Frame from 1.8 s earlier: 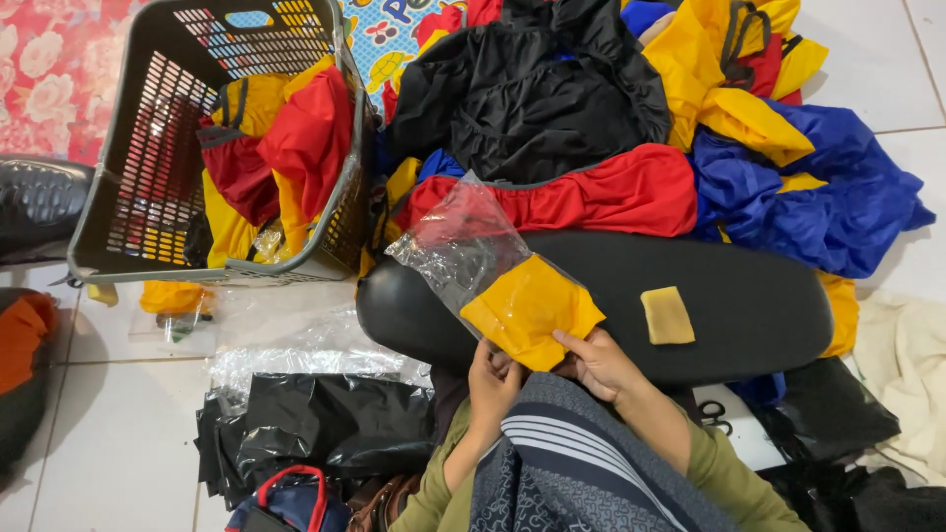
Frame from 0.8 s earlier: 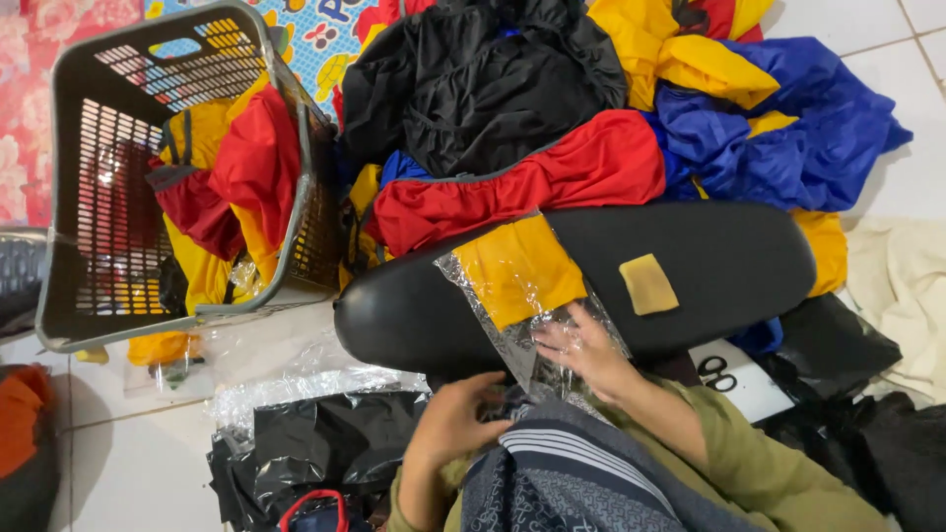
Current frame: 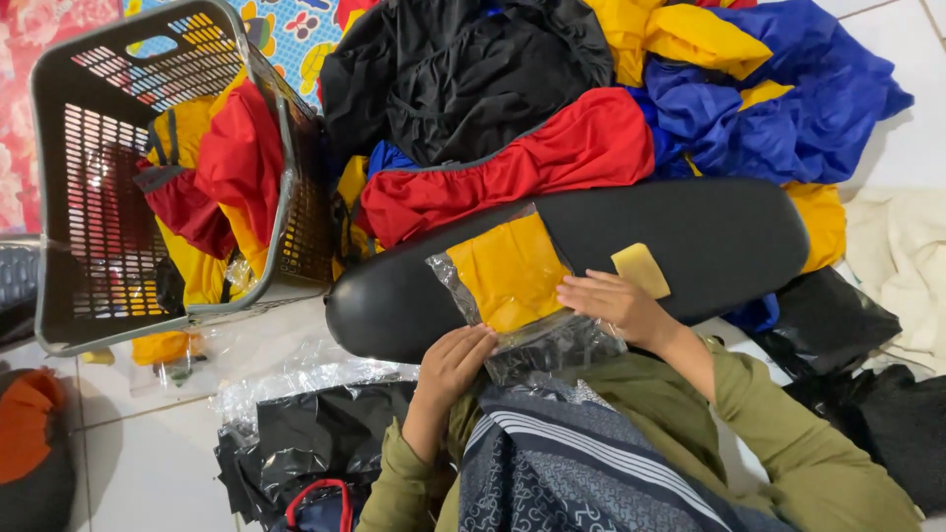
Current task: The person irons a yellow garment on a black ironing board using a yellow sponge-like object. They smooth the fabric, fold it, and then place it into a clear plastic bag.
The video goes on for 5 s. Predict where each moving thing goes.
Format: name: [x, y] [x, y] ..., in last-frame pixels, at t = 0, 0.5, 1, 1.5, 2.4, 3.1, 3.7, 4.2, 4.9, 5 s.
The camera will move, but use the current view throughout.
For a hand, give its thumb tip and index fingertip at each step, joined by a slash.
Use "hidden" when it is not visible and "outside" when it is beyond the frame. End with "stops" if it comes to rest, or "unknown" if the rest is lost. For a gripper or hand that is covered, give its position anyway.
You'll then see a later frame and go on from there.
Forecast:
folded yellow garment: [508, 273] [514, 295] [508, 290] [509, 295] [497, 278] [491, 276] [489, 285] [507, 282] stops
clear plastic bag: [520, 296] [520, 305] [503, 293] [501, 297] [490, 268] [485, 267] [480, 274] [505, 274] stops
left hand: [491, 345]/[498, 336] [478, 352]/[488, 339] [467, 311]/[466, 301] [552, 344]/[554, 338] [522, 303]/[505, 261] [512, 296]/[486, 259] [475, 305]/[426, 291] [475, 286]/[445, 247] [486, 313]/[480, 317] [483, 306]/[478, 316]
right hand: [578, 309]/[560, 299] [589, 313]/[584, 310] [563, 281]/[567, 281] [556, 277]/[569, 285] [513, 319]/[496, 267] [505, 291]/[488, 261] [506, 291]/[516, 231] [531, 278]/[551, 220] [562, 298]/[580, 303] [554, 288]/[573, 292]

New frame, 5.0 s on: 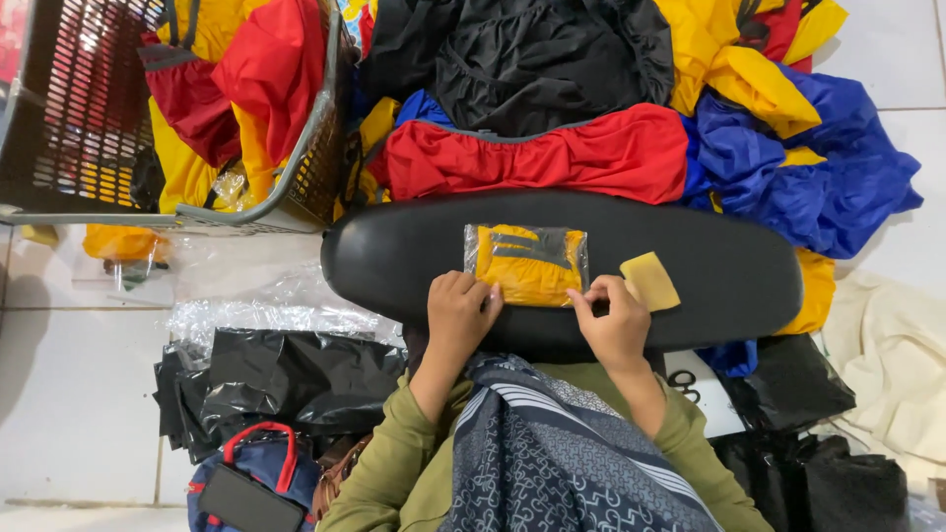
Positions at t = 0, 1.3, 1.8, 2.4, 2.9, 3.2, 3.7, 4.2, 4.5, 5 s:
folded yellow garment: [528, 266] [530, 264] [528, 263] [526, 266] [534, 258] [606, 250] [574, 277] [586, 325] [605, 326] [631, 297]
clear plastic bag: [526, 266] [530, 265] [531, 265] [528, 267] [534, 258] [606, 251] [574, 278] [587, 323] [607, 322] [633, 296]
black plastic mailer bag: [303, 377] [305, 378] [304, 378] [286, 320] [394, 256] [410, 261] [410, 268] [478, 312] [481, 325] [483, 293]
left hand: [496, 287]/[488, 296] [369, 399]/[356, 381] [398, 391]/[393, 383] [316, 326]/[306, 339] [476, 286]/[472, 241] [499, 303]/[481, 251] [475, 281]/[485, 275] [461, 357]/[534, 307] [472, 327]/[494, 326] [488, 239]/[533, 194]
right hand: [572, 288]/[591, 296] [511, 306]/[499, 275] [513, 306]/[501, 275] [514, 308]/[505, 273] [542, 277]/[527, 249] [631, 253]/[629, 227] [608, 277]/[588, 252] [640, 338]/[612, 306] [667, 332]/[638, 304] [677, 302]/[670, 283]

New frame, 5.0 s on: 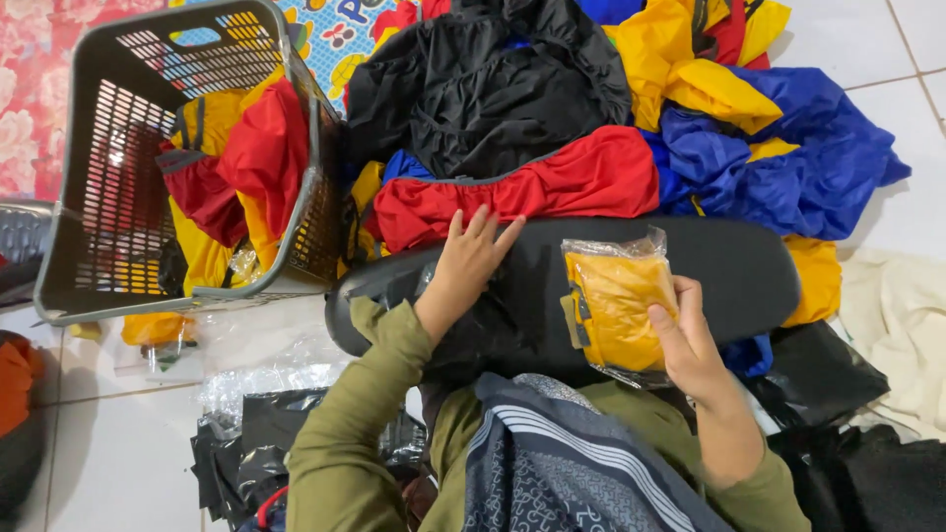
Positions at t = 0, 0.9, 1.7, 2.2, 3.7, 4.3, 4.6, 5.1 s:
folded yellow garment: [618, 309] [614, 311] [589, 336] [592, 362] [523, 355] hidden hidden hidden
clear plastic bag: [618, 307] [614, 309] [591, 338] [598, 363] [532, 359] hidden hidden hidden
black plastic mailer bag: [480, 325] [491, 319] [482, 345] [487, 331] [453, 290] [486, 287] [496, 298] [486, 302]
left hand: [480, 273]/[513, 225] [552, 312]/[556, 297] [519, 291]/[508, 282] [551, 280]/[555, 282] [490, 327]/[490, 333] [523, 364]/[512, 351] [528, 387]/[519, 396] [455, 350]/[446, 304]
right hand: [659, 307]/[651, 290] [641, 292]/[639, 288] [581, 308]/[577, 311] [568, 323]/[566, 318] [555, 369]/[564, 325] [538, 348]/[546, 354] [541, 358]/[547, 362] [575, 337]/[558, 320]

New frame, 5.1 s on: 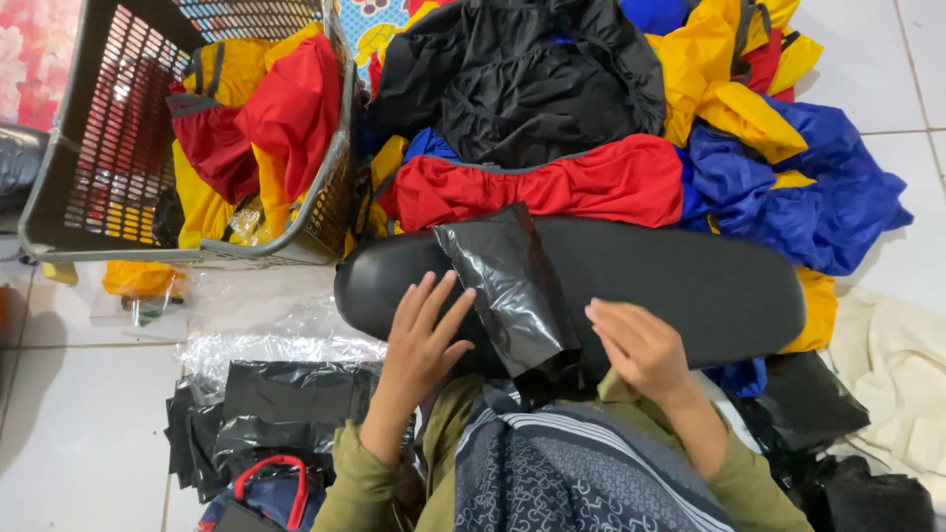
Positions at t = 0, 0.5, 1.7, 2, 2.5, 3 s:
black plastic mailer bag: [511, 296] [504, 293] [499, 275] [503, 264] [502, 262] [502, 254]
left hand: [471, 340]/[473, 293] [487, 327]/[509, 307] [468, 289]/[465, 271] [529, 302]/[525, 262] [517, 284]/[505, 253] [507, 285]/[501, 248]
right hand: [594, 340]/[582, 321] [561, 326]/[528, 311] [539, 274]/[547, 281] [538, 271]/[546, 289] [545, 250]/[554, 228] [500, 284]/[492, 246]

